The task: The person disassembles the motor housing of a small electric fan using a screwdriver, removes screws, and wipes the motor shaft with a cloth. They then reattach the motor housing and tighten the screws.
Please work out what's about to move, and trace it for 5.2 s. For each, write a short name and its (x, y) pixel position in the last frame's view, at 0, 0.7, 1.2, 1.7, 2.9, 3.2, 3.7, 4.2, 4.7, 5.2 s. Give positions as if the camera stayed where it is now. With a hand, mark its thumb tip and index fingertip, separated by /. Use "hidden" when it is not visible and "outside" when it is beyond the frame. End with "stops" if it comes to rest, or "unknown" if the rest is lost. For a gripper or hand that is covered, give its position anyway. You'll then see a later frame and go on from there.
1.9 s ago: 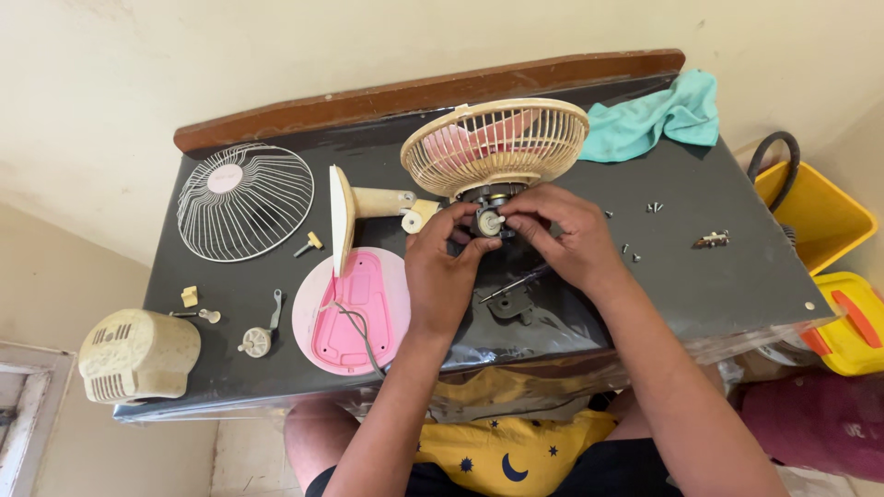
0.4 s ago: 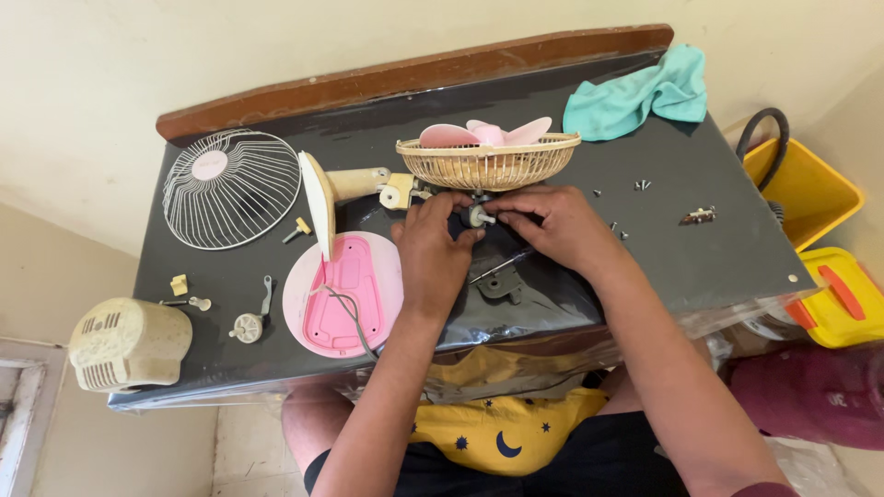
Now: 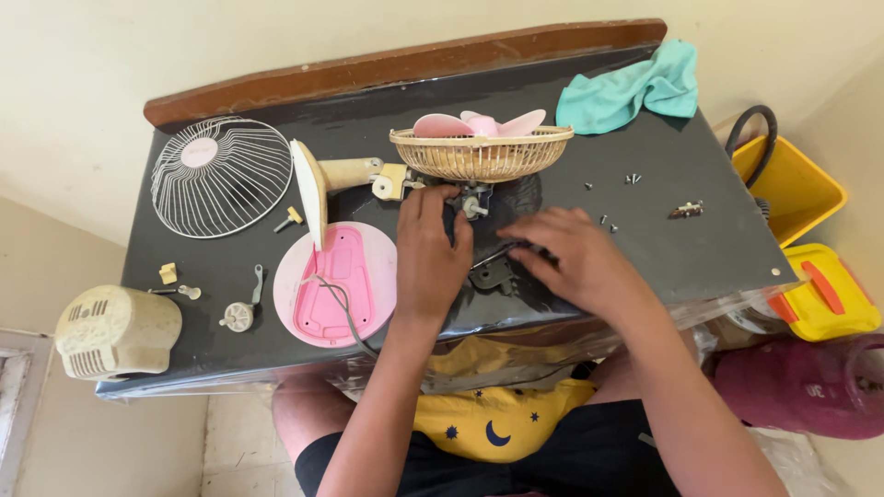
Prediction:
cream table fan with pink blades: (479, 156) (480, 160) (480, 160) (480, 160) (480, 160) (480, 160) (478, 157) (477, 158) (478, 153) (458, 141)
gray gearbox cover: (492, 276) (498, 296) (500, 299) (498, 255) (482, 213) (478, 212) (476, 210) (476, 212) (482, 211) (474, 205)
left hand: (460, 215)/(453, 192) (486, 306)/(484, 277) (475, 309)/(488, 283) (486, 282)/(482, 261) (472, 230)/(471, 197) (471, 228)/(463, 197) (470, 229)/(454, 195) (473, 226)/(458, 198) (468, 221)/(458, 199) (458, 221)/(451, 196)
right hand: (515, 257)/(504, 236) (515, 299)/(508, 277) (508, 318)/(508, 292) (510, 283)/(513, 239) (489, 232)/(486, 192) (488, 231)/(486, 189) (489, 231)/(497, 192) (490, 231)/(495, 194) (491, 229)/(502, 193) (491, 233)/(496, 188)

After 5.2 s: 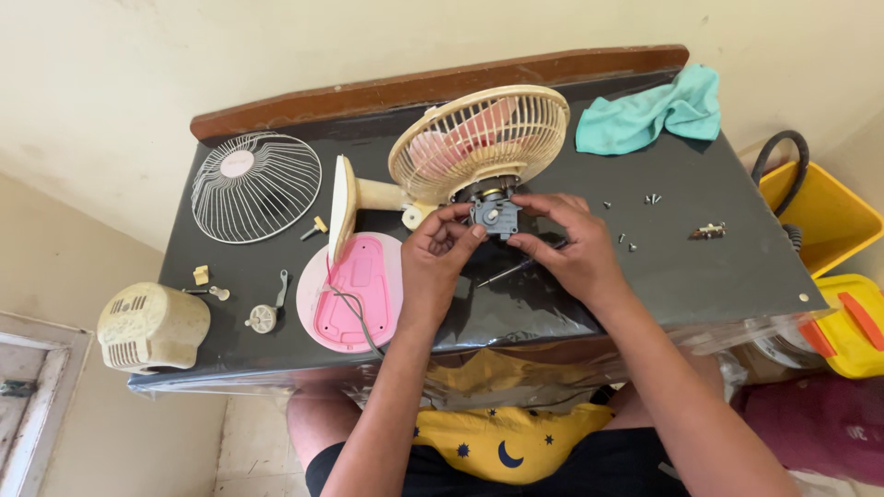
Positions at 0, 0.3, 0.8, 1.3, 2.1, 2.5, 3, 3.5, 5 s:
cream table fan with pink blades: (482, 156) (476, 149) (478, 145) (480, 145) (469, 120) (462, 98) (459, 94) stops
gray gearbox cover: (495, 217) (488, 213) (485, 210) (486, 211) (483, 177) (476, 141) (471, 135) (467, 141) (461, 139)
left hand: (479, 231)/(473, 208) (476, 231)/(466, 203) (480, 230)/(466, 200) (480, 235)/(466, 200) (478, 196)/(456, 171) (472, 150)/(456, 132) (465, 148)/(457, 117) (466, 154)/(452, 125) (461, 153)/(450, 120)
right hand: (510, 244)/(516, 201) (510, 234)/(505, 194) (505, 231)/(509, 197) (503, 233)/(502, 194) (505, 189)/(498, 161) (497, 144)/(489, 129) (495, 139)/(485, 118) (490, 154)/(480, 128) (481, 160)/(474, 133)

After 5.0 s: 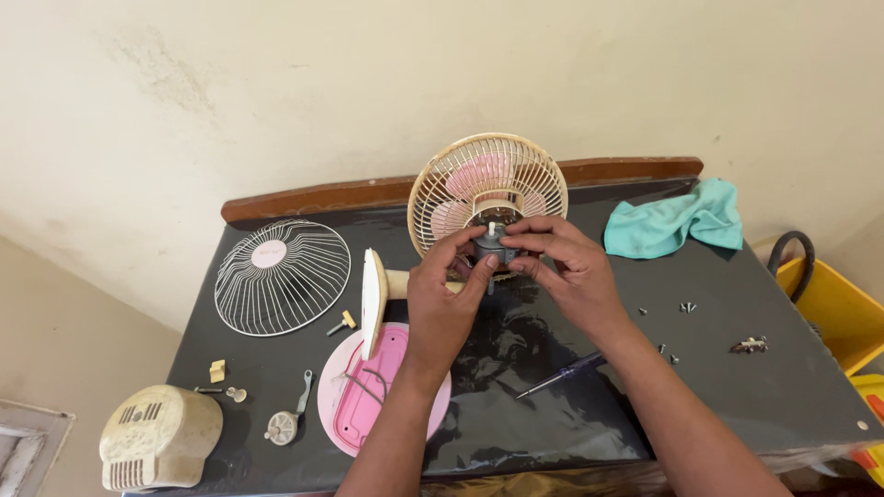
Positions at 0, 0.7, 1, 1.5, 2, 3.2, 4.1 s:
gray gearbox cover: (493, 244) (502, 247) (503, 250) (500, 251) (499, 252) (493, 237) (481, 190)
left hand: (495, 261)/(483, 227) (498, 259)/(484, 237) (502, 267)/(486, 246) (489, 272)/(482, 248) (492, 271)/(487, 252) (481, 258)/(477, 235) (474, 223)/(465, 178)
right hand: (513, 264)/(507, 238) (523, 266)/(523, 239) (526, 262)/(524, 240) (524, 264)/(525, 243) (523, 264)/(524, 244) (517, 267)/(513, 228) (495, 274)/(490, 212)

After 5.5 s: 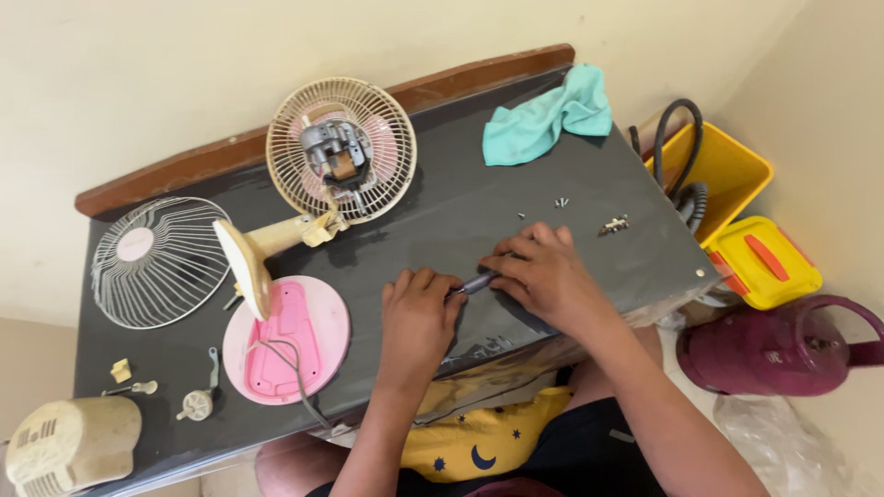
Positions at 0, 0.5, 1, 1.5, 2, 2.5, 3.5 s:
blue-handled screwdriver: (470, 286) (527, 256) (598, 234) (617, 223) (618, 227) (628, 235) (401, 152)
small metal screw: (540, 254) (540, 254) (540, 254) (540, 254) (529, 258) (516, 262) hidden
left hand: (465, 298)/(459, 286) (519, 272)/(513, 257) (524, 267)/(529, 235) (526, 251)/(542, 236) (540, 254)/(544, 253) (515, 266)/(511, 254) (304, 153)/(296, 154)
right hand: (492, 288)/(484, 267) (546, 267)/(544, 241) (635, 228)/(630, 219) (655, 212)/(651, 207) (655, 214)/(650, 212) (675, 214)/(663, 212) (376, 117)/(365, 115)

